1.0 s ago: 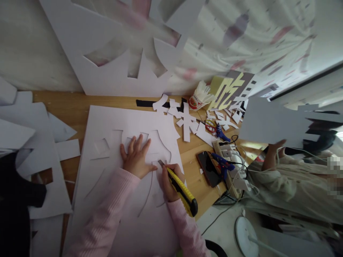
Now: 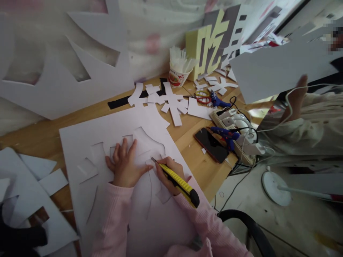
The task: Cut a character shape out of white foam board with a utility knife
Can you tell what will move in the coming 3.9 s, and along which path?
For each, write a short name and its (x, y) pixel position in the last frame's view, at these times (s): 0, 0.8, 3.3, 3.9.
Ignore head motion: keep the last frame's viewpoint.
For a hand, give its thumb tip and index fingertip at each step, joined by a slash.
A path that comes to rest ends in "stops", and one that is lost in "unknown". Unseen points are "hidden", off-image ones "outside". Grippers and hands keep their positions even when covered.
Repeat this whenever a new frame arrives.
yellow utility knife: (178, 182) (172, 190) (187, 229) (191, 208)
right hand: (158, 165)/(157, 166) (153, 172)/(155, 178) (165, 196)/(169, 191) (165, 187)/(167, 185)

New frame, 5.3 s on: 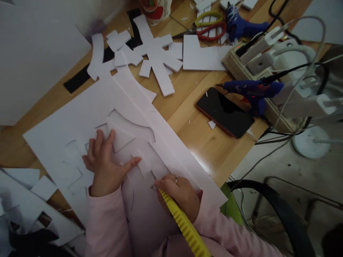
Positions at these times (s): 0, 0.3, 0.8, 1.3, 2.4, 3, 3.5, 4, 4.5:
yellow utility knife: (181, 221) (182, 225) (183, 231) (178, 242) hidden (160, 251) (150, 255) outside (174, 244)
right hand: (156, 194)/(152, 192) (158, 193)/(155, 195) (158, 192)/(159, 197) (154, 202)/(159, 206) unknown

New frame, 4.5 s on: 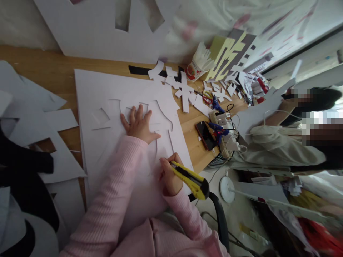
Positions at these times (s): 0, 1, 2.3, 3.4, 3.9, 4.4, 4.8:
yellow utility knife: (188, 178) (206, 175) (193, 175) (190, 186) (191, 187) stops
left hand: (160, 134)/(151, 112) (159, 134)/(152, 113) (156, 182)/(159, 169) (158, 181)/(161, 170) stops
right hand: (163, 158)/(169, 165) (193, 158)/(190, 162) (171, 165)/(173, 166) (167, 172)/(170, 174) (168, 172)/(172, 174) stops

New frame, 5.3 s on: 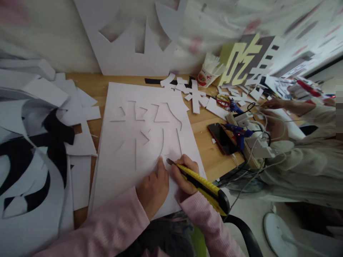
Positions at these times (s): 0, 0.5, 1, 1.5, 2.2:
yellow utility knife: (201, 186) (200, 167) (205, 163) (213, 152) (205, 151)
right hand: (172, 168)/(177, 170) (176, 164)/(181, 166) (177, 162)/(181, 161) (186, 162)/(185, 158) (185, 160)/(178, 157)

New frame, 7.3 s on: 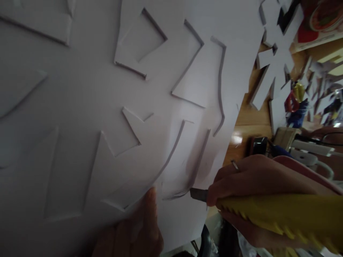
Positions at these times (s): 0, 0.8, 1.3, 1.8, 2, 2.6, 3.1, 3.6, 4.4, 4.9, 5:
yellow utility knife: hidden hidden hidden (233, 219) (223, 208) (222, 213) (221, 211) (222, 207) (255, 251) hidden outside
thin white foam sliver: hidden hidden hidden hidden hidden (222, 179) (219, 177) (254, 209) hidden hidden hidden

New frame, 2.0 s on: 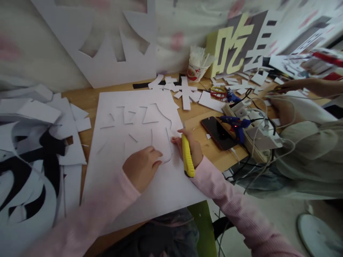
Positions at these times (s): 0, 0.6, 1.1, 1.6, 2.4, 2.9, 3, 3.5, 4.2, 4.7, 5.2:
yellow utility knife: (187, 154) (187, 156) (187, 156) (187, 154) (197, 157) (192, 139) (194, 150) (188, 163) (178, 175) (170, 178) (168, 178)
left hand: (159, 163)/(162, 161) (170, 155)/(171, 159) (169, 155)/(170, 156) (169, 119)/(168, 120) (164, 134)/(171, 131) (169, 138)/(168, 131) (170, 137)/(168, 130) (172, 141)/(169, 130) stops
right hand: (176, 140)/(177, 133) (176, 141)/(175, 134) (175, 142)/(175, 134) (175, 141)/(176, 134) (179, 138)/(183, 132) (176, 143)/(180, 142) (173, 144)/(179, 145) (168, 149)/(172, 150) (167, 157)/(169, 160) (162, 158)/(165, 164) (160, 157)/(164, 165)

